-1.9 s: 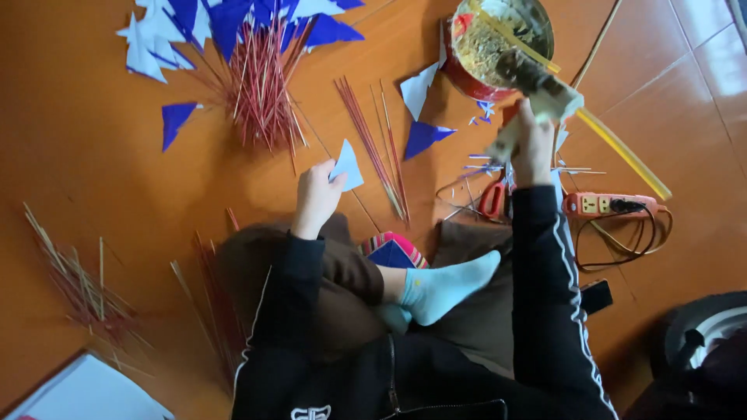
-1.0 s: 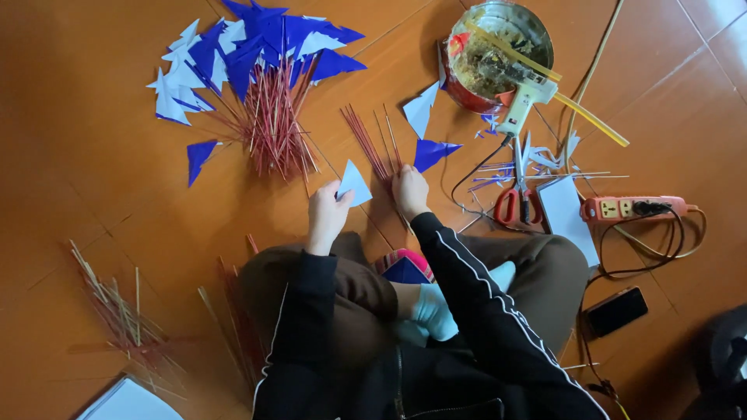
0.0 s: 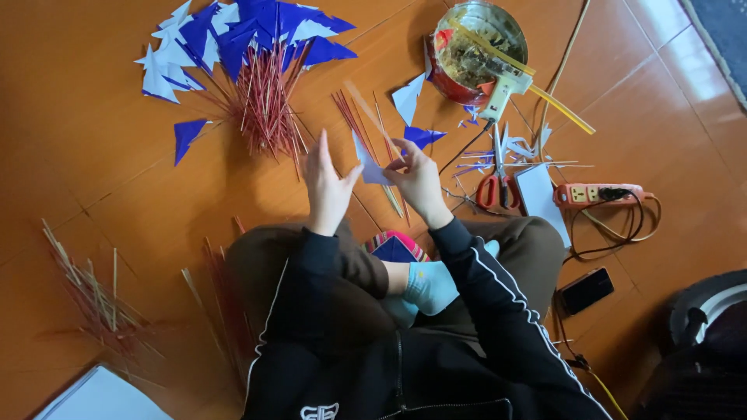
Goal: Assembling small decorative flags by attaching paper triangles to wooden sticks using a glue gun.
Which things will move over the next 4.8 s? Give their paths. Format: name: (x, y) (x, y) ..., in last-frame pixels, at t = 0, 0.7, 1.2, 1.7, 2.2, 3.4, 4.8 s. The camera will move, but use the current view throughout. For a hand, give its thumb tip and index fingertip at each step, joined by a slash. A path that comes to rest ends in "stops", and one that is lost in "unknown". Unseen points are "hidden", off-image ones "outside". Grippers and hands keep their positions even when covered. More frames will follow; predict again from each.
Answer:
notched white and blue paper triangle: (370, 165) (350, 163) (354, 167) (359, 145) (357, 137) (365, 141) (302, 110)
thin red wooden stick: (373, 120) (466, 198) (453, 190) (426, 187) (413, 184) (384, 188) (271, 122)
left hand: (358, 164)/(322, 129) (342, 163)/(347, 170) (345, 168)/(349, 174) (317, 142)/(351, 151) (364, 166)/(364, 147) (357, 159)/(361, 156) (301, 146)/(272, 144)
right hand: (387, 175)/(390, 144) (424, 197)/(416, 196) (412, 190)/(407, 190) (411, 185)/(404, 184) (394, 188)/(392, 181) (386, 195)/(381, 194) (384, 196)/(379, 194)

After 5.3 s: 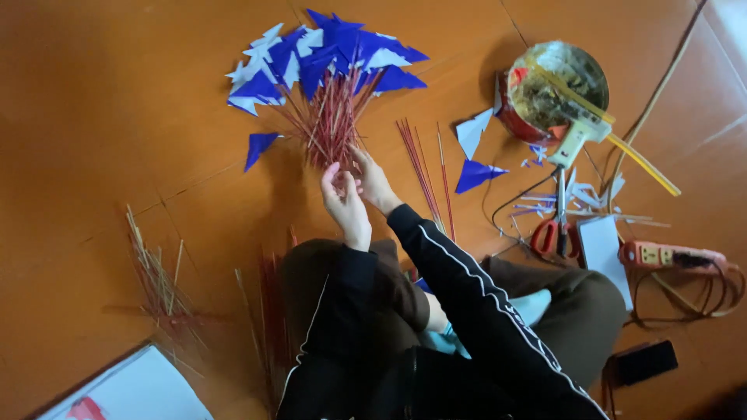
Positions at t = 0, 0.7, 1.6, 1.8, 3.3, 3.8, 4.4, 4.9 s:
white hot glue gun: (581, 131) (581, 131) (581, 131) (581, 131) (465, 244) (469, 242) (479, 234) (507, 214)
blue and white paper triangle: (475, 175) (478, 175) (444, 212) (448, 204) (431, 190) (432, 193) (424, 190) (424, 185)
left hand: (345, 173)/(335, 164) (400, 191)/(403, 188) (443, 221)/(442, 209) (435, 206)/(434, 205) (419, 193)/(425, 197) (419, 199)/(430, 197) (414, 191)/(419, 183) (411, 188)/(416, 182)
right hand: (347, 174)/(347, 143) (451, 194)/(466, 186) (441, 213)/(439, 212) (494, 191)/(491, 190) (434, 258)/(441, 266) (442, 253)/(449, 266) (451, 248)/(457, 265) (480, 229)/(480, 244)

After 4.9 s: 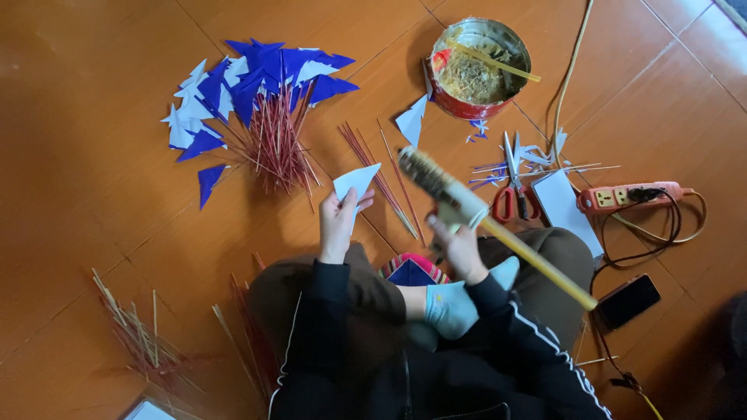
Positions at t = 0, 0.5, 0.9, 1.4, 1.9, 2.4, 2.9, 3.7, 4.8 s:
white hot glue gun: (448, 192) (508, 93) stops
blue and white paper triangle: (355, 183) (333, 177) (335, 174) (334, 173) (343, 182) (361, 196) (363, 198) (364, 196) (378, 226)
thin red wooden stick: hidden hidden hidden (386, 151) (431, 173) (453, 201) (456, 197) (457, 197) (453, 211)
left hand: (354, 188)/(360, 181) (334, 176)/(341, 171) (337, 172)/(343, 169) (329, 174)/(340, 172) (337, 184)/(349, 182) (356, 197)/(367, 192) (362, 198)/(372, 196) (361, 195)/(372, 193) (357, 189)/(381, 208)
right hand: (428, 212)/(433, 226) (494, 101)/(497, 106) (401, 164)/(401, 167) (393, 178)/(396, 177) (412, 193)/(413, 194) (435, 199)/(425, 196) (430, 194)/(426, 195) (432, 193)/(428, 196) (421, 206)/(405, 210)

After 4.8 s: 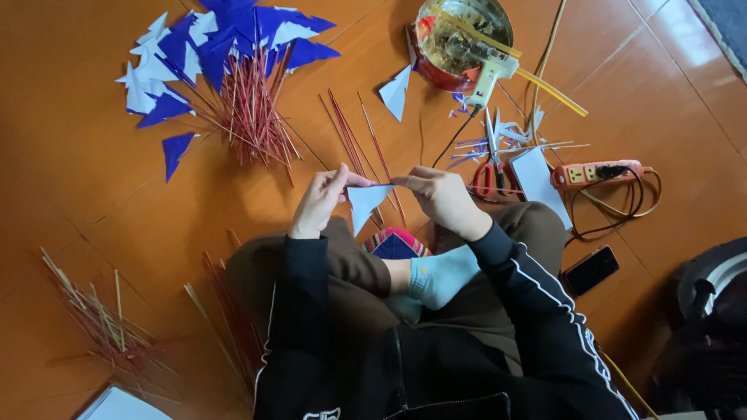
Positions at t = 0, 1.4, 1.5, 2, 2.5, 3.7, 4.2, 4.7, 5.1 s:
blue and white paper triangle: (365, 202) (373, 206) (373, 205) (343, 192) (189, 29) hidden hidden hidden hidden
thin red wooden stick: (444, 187) (453, 195) (446, 192) (388, 179) hidden hidden hidden hidden hidden
white paper triangle: (394, 93) (394, 93) (394, 93) (394, 93) (394, 93) (394, 93) (394, 93) (393, 96) (402, 132)
left hand: (346, 162)/(370, 183) (370, 188)/(369, 182) (368, 187)/(367, 181) (328, 175)/(327, 144) (272, 157)/(264, 144) (296, 158)/(292, 149) (326, 163)/(326, 157) (341, 172)/(340, 167) (343, 177)/(343, 170)
right hand: (410, 181)/(394, 185) (391, 192)/(393, 190) (399, 193)/(401, 192) (472, 181)/(467, 181) (340, 138)/(342, 134) (393, 185)/(397, 187) (455, 152)/(457, 153) (398, 119)/(405, 121) (408, 154)/(409, 149)

